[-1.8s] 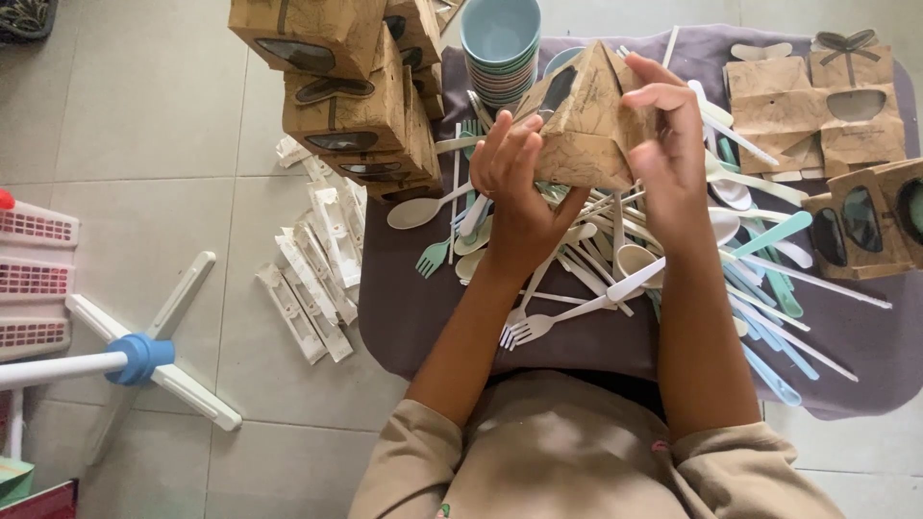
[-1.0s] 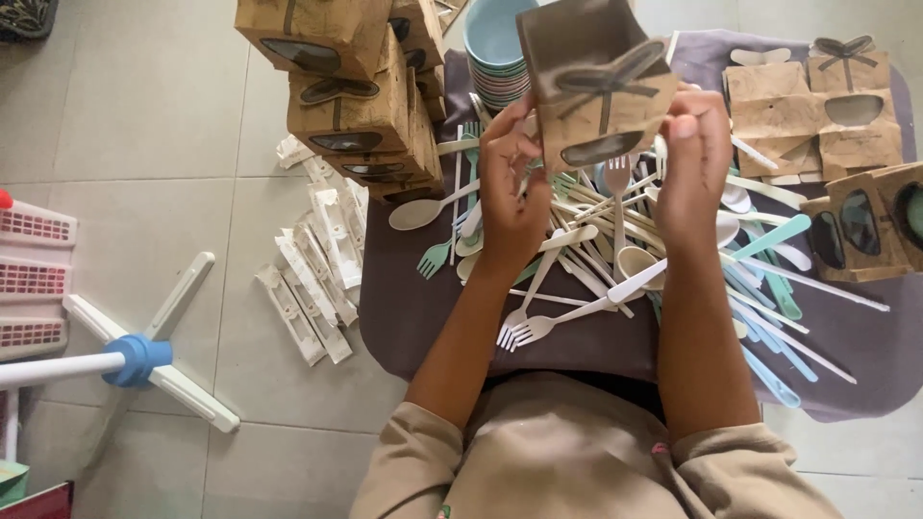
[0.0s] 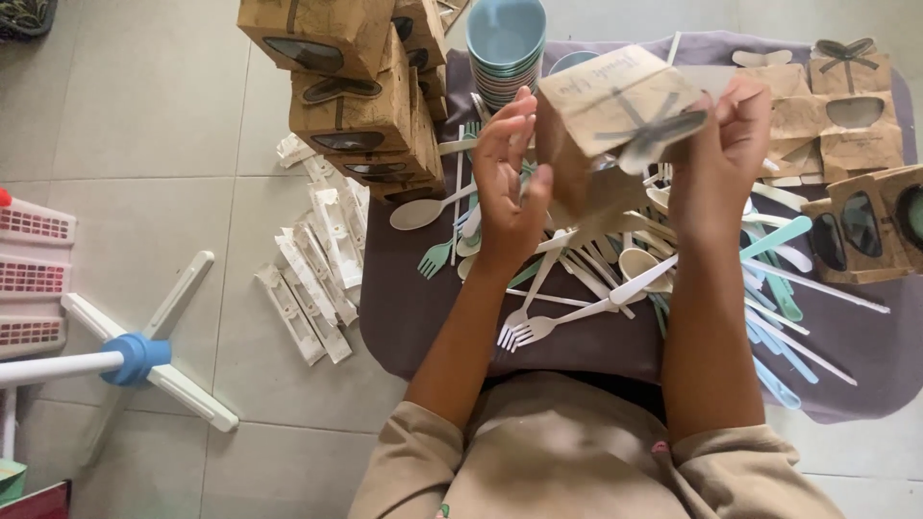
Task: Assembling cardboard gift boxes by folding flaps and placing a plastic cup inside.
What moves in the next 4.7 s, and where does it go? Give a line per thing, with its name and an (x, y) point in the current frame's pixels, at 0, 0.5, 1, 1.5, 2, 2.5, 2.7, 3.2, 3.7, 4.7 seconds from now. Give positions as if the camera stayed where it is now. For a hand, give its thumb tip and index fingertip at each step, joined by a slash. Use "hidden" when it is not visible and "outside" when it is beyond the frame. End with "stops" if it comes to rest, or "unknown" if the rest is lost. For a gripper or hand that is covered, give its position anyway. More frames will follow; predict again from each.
brown cardboard gift box: (613, 127) (627, 148) (557, 143) (546, 129) (547, 120) (554, 126) (549, 121) (550, 127) (560, 111) (587, 137)
blue plastic cup: (573, 63) (573, 63) (573, 63) (573, 63) (592, 60) (531, 131) (520, 127) (522, 131) hidden hidden
left hand: (548, 181)/(525, 121) (562, 167)/(517, 92) (499, 145)/(556, 118) (478, 142)/(525, 116) (484, 139)/(535, 120) (482, 142)/(531, 119) (475, 141)/(525, 112) (517, 168)/(521, 114) (549, 155)/(506, 102) (542, 142)/(551, 115)
right hand: (698, 99)/(709, 98) (718, 94)/(719, 91) (630, 151)/(616, 143) (617, 76)/(616, 55) (613, 34)/(624, 23) (604, 53)/(601, 31) (642, 152)/(622, 112) (582, 167)/(572, 124) (583, 168)/(577, 151) (631, 130)/(624, 93)

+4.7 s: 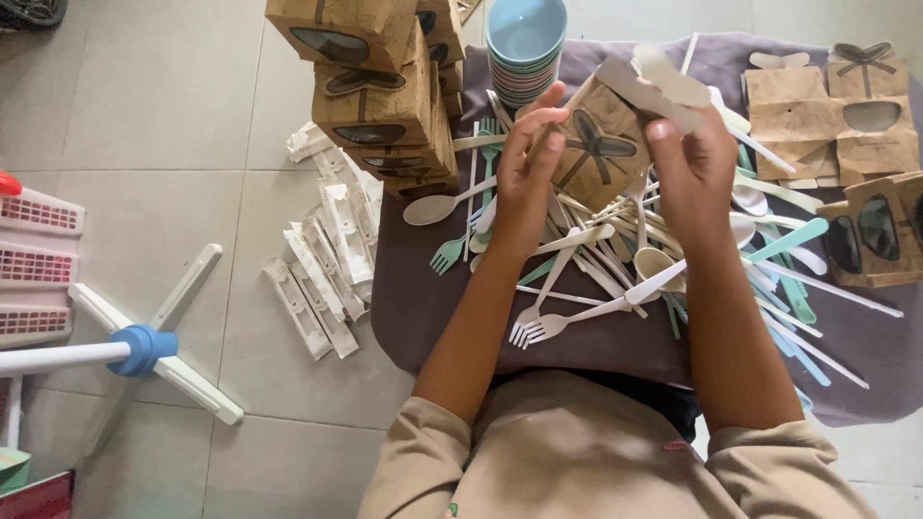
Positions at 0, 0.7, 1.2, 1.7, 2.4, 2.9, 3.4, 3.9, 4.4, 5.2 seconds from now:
brown cardboard gift box: (606, 137) (612, 137) (606, 141) (602, 144) (589, 142) (592, 144) (601, 136) (592, 136) (568, 132) (580, 128)
left hand: (561, 141)/(570, 115) (593, 164)/(582, 155) (593, 167)/(580, 160) (611, 179)/(591, 172) (555, 142)/(547, 145) (568, 159)/(553, 137) (608, 175)/(576, 164) (581, 162)/(562, 169) (533, 139)/(525, 144) (538, 138)/(512, 101)
right hand: (650, 131)/(643, 94) (648, 127)/(650, 103) (636, 144)/(627, 153) (623, 147)/(619, 153) (633, 145)/(625, 147) (617, 167)/(628, 147) (604, 176)/(620, 160) (612, 152)/(635, 159) (569, 214)/(602, 98) (555, 203)/(629, 82)

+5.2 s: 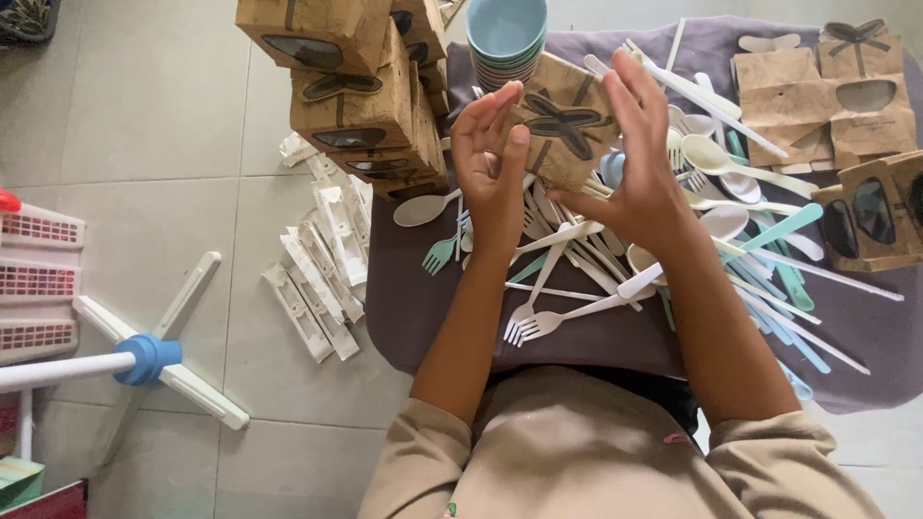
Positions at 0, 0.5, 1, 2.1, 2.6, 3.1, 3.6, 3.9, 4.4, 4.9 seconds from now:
brown cardboard gift box: (565, 123) (588, 108) (596, 100) (589, 109) (659, 82) (850, 213) outside outside outside outside
bunch of plastic cutlery: (773, 280) (773, 280) (773, 280) (773, 280) (773, 280) (773, 280) (768, 303) (769, 300) (750, 293) (747, 292)
left hand: (523, 134)/(495, 97) (516, 144)/(513, 71) (521, 138)/(538, 79) (549, 148)/(530, 85) (588, 176)/(546, 85) (776, 305)/(807, 224) (782, 335)/(849, 306) (765, 317)/(820, 303) (751, 349)/(808, 290) (741, 339)/(823, 290)
right hand: (545, 199)/(612, 73) (567, 178)/(666, 51) (573, 174)/(707, 49) (562, 181)/(606, 92) (645, 148)/(745, 30) unknown

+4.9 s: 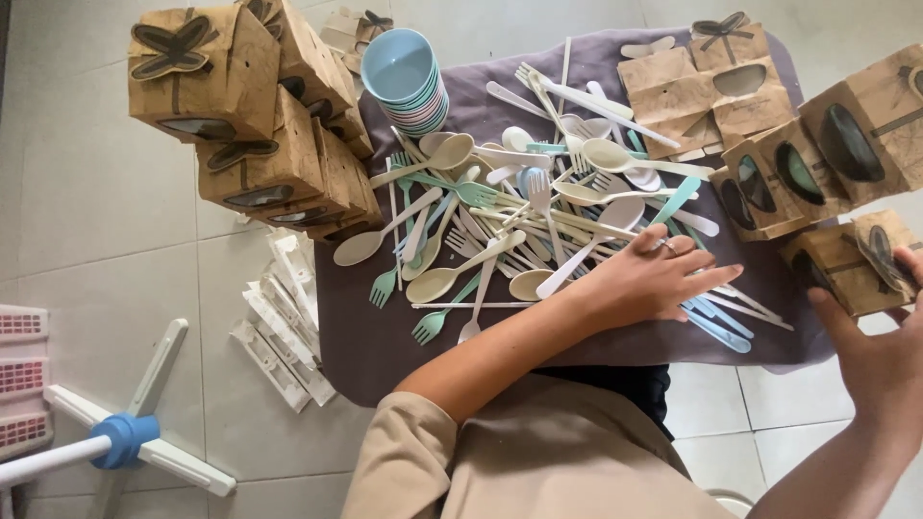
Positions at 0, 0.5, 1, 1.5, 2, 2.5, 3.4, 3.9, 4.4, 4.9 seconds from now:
brown cardboard gift box: (854, 264) (814, 279) (819, 288) stops
brown cardboard gift box: (702, 95) (702, 95) (702, 95) (713, 86) (713, 85) (715, 82) (520, 111) (538, 91) (500, 109) (518, 117)
bunch of plastic cutlery: (685, 274) (670, 268) (663, 280) stops
left hand: (678, 321)/(733, 264) (662, 282)/(674, 263) (630, 172)/(629, 115) (651, 96)/(630, 44) (651, 89)/(619, 37) (647, 73)/(632, 9) (445, 158)/(421, 138) (510, 204)/(433, 122) (491, 196)/(425, 134) (501, 207)/(493, 180)
right hand: (822, 295)/(901, 244) (772, 317)/(875, 270) (846, 297)/(895, 298) (692, 278)/(744, 263) (678, 271)/(733, 248) (674, 273)/(730, 246) (603, 121)/(636, 67) (614, 118)/(641, 88) (569, 139)/(597, 98) (533, 148)/(585, 94)

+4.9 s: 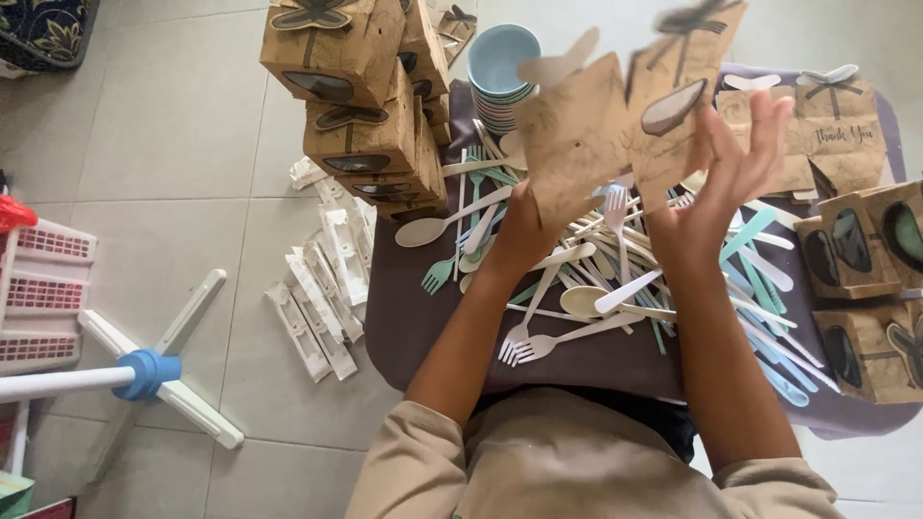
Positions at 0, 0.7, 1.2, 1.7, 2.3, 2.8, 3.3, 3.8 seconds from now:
brown cardboard gift box: (627, 123) (643, 138) (632, 125) (617, 126) (624, 135) (661, 133) (671, 127) (648, 119)
left hand: (592, 207)/(589, 180) (592, 191)/(573, 130) (564, 174)/(551, 122) (536, 187)/(546, 125) (570, 184)/(552, 126) (587, 184)/(581, 191) (584, 195)/(597, 152) (581, 189)/(577, 136)
right hand: (636, 155)/(706, 110) (690, 154)/(677, 150) (695, 159)/(720, 117) (689, 143)/(705, 118) (687, 149)/(704, 141) (677, 155)/(697, 153) (687, 167)/(708, 154) (679, 169)/(692, 158)

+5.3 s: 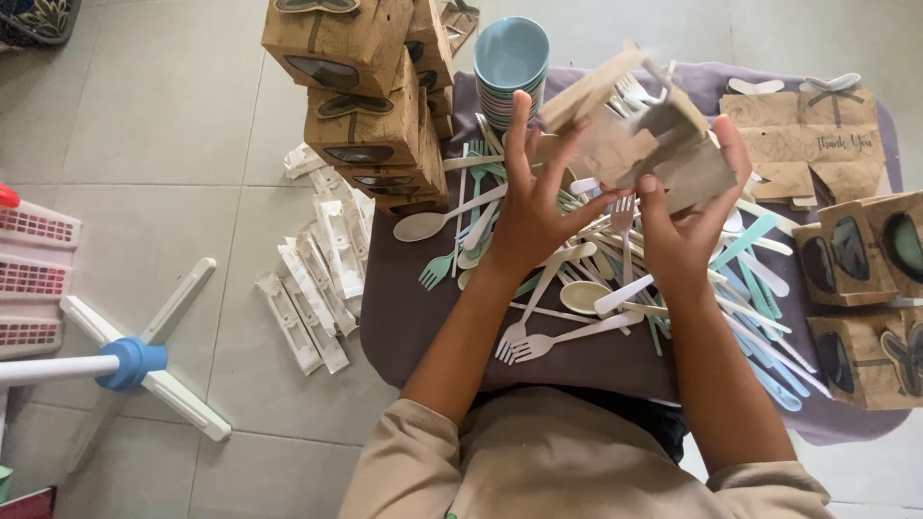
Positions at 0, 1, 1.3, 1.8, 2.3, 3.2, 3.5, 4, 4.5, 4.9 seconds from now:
brown cardboard gift box: (635, 137) (598, 126) (627, 120) (634, 121) (641, 119) (643, 130) (631, 118) (612, 132) (654, 80) (742, 66)
left hand: (621, 194)/(590, 124) (580, 175)/(550, 119) (594, 169)/(590, 130) (583, 167)/(608, 131) (596, 175)/(622, 141) (593, 181)/(602, 137) (562, 165)/(560, 121) (613, 205)/(565, 131) (642, 171)/(595, 88) (671, 154)/(705, 15)
right hand: (652, 184)/(719, 127) (649, 197)/(645, 164) (650, 197)/(686, 140) (669, 172)/(686, 140) (665, 168)/(703, 142) (697, 146)/(748, 84) (702, 148)/(768, 79) (655, 181)/(695, 152) (731, 99)/(803, 4) (834, 91)/outside

